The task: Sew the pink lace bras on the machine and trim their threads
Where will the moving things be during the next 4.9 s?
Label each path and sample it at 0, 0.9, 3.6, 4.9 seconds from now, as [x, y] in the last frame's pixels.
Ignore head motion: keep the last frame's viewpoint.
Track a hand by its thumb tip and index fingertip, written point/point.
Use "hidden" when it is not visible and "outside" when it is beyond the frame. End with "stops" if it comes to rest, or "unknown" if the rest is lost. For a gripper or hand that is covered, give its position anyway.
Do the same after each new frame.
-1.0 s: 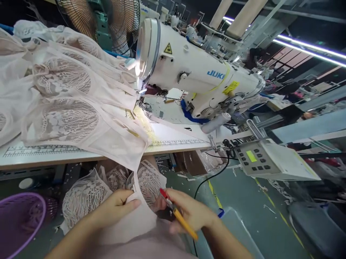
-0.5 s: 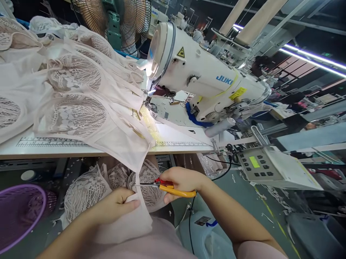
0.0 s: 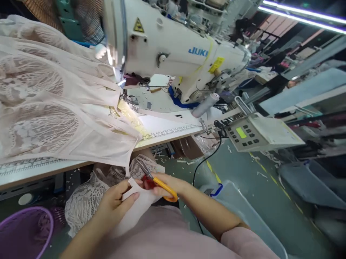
red and orange scissors: [155, 181] [170, 184] [149, 179] [164, 182]
pink lace bra: [119, 198] [140, 185] [137, 187] [137, 188]
left hand: [136, 191]/[138, 187] [133, 187]/[126, 187] unknown
right hand: [154, 198]/[152, 191] [157, 188]/[163, 186] [136, 204]/[141, 183] [157, 192]/[156, 186]

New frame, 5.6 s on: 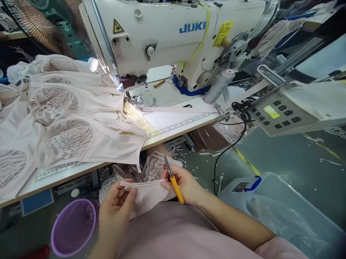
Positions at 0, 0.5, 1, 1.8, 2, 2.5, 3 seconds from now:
red and orange scissors: [173, 180] [174, 175] [168, 184] [161, 185] [169, 181] [181, 192] [183, 193]
pink lace bra: [145, 187] [140, 188] [143, 187] [149, 186] [152, 185] [149, 182] [147, 185]
left hand: [136, 188]/[130, 182] [136, 188]/[131, 179] [139, 199]/[140, 184] [152, 186]/[147, 191] [156, 184]/[149, 188] [160, 182]/[154, 189] [159, 183]/[152, 189]
right hand: [159, 188]/[167, 181] [160, 181]/[167, 181] [158, 190]/[166, 184] [160, 199]/[164, 189] [163, 200]/[166, 187] [183, 219]/[186, 196] [181, 214]/[189, 197]

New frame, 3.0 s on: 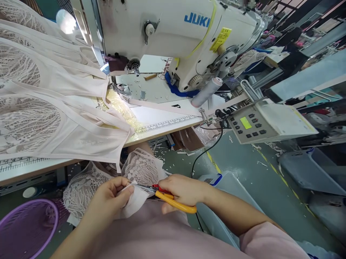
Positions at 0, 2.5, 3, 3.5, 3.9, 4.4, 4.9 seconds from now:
red and orange scissors: [162, 194] [145, 134] [143, 144] [158, 198] [167, 191] [149, 173] [146, 170]
pink lace bra: [46, 129] [46, 129] [3, 157] [105, 203] [116, 200] [107, 202] [110, 199]
left hand: [139, 186]/[130, 192] outside unknown
right hand: [158, 218]/[167, 198] [142, 142]/[148, 140] [134, 160]/[140, 150] [157, 203]/[157, 197] [158, 205]/[159, 192] [146, 196]/[155, 173] [143, 198]/[145, 177]

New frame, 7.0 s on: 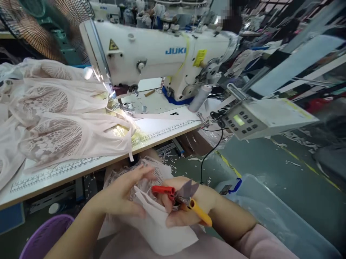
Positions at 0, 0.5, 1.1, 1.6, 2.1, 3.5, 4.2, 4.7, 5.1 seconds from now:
red and orange scissors: [183, 199] [150, 190] [155, 181] [160, 183] [155, 180] [155, 182] [171, 183] [169, 182] [161, 188]
pink lace bra: [149, 209] [131, 206] [138, 189] [137, 189] [147, 189] [147, 189] [141, 186] [136, 189] [140, 187]
left hand: [149, 220]/[153, 178] [121, 209]/[116, 217] [140, 179]/[140, 187] [133, 181]/[131, 181] [138, 189]/[141, 189] [138, 191]/[139, 191] [132, 185]/[130, 186] [134, 184]/[134, 189] [127, 189]/[125, 182]
right hand: [166, 226]/[171, 210] [141, 202]/[154, 189] [149, 189]/[160, 181] [150, 188]/[159, 184] [151, 197]/[155, 185] [152, 196]/[153, 185] [157, 186]/[165, 185] [155, 185]/[161, 185] [151, 189]/[161, 187]

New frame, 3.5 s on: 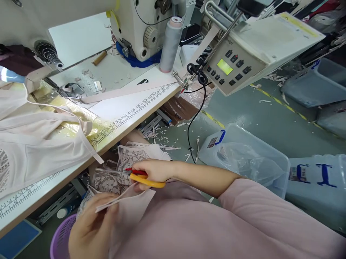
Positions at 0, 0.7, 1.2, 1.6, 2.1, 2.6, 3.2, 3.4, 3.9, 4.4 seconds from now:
red and orange scissors: [138, 176] [151, 178] [152, 174] [144, 184] [143, 187] [148, 184] [145, 189] [147, 180] [156, 181] [158, 180]
pink lace bra: [129, 191] [117, 195] [114, 197] [118, 193] [115, 194] [112, 196] [109, 197] [109, 196] [102, 202] [103, 201]
left hand: [115, 202]/[117, 200] [105, 199]/[105, 197] [110, 194]/[113, 197] [102, 204]/[98, 195] [125, 195]/[128, 198] [121, 192]/[122, 195] [122, 195]/[123, 200] [125, 194]/[127, 201] [121, 192]/[123, 201] [121, 190]/[121, 201]
right hand: [138, 194]/[136, 181] [135, 189]/[146, 180] [136, 183]/[144, 178] [132, 190]/[144, 182] [132, 204]/[147, 183] [136, 195]/[138, 187] [136, 201]/[147, 188] [140, 206]/[149, 183] [159, 210]/[162, 182] [156, 198]/[164, 181]

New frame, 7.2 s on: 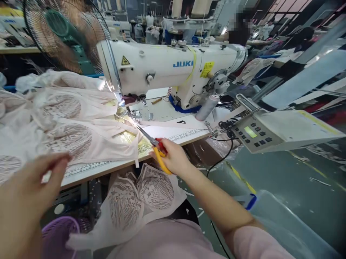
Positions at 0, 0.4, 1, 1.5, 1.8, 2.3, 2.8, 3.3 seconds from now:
red and orange scissors: [157, 149] [145, 137] [176, 210] [180, 205] [176, 202] [161, 184] [163, 192] [151, 195]
pink lace bra: [78, 142] [76, 155] [128, 216] [133, 214] [133, 216] [130, 216] [129, 207] [135, 199]
right hand: [150, 152]/[157, 149] [138, 145]/[142, 141] [170, 218]/[175, 208] [171, 216]/[173, 210] [169, 222]/[172, 205] [160, 206]/[167, 183] [155, 215]/[161, 195] [158, 206]/[156, 196]

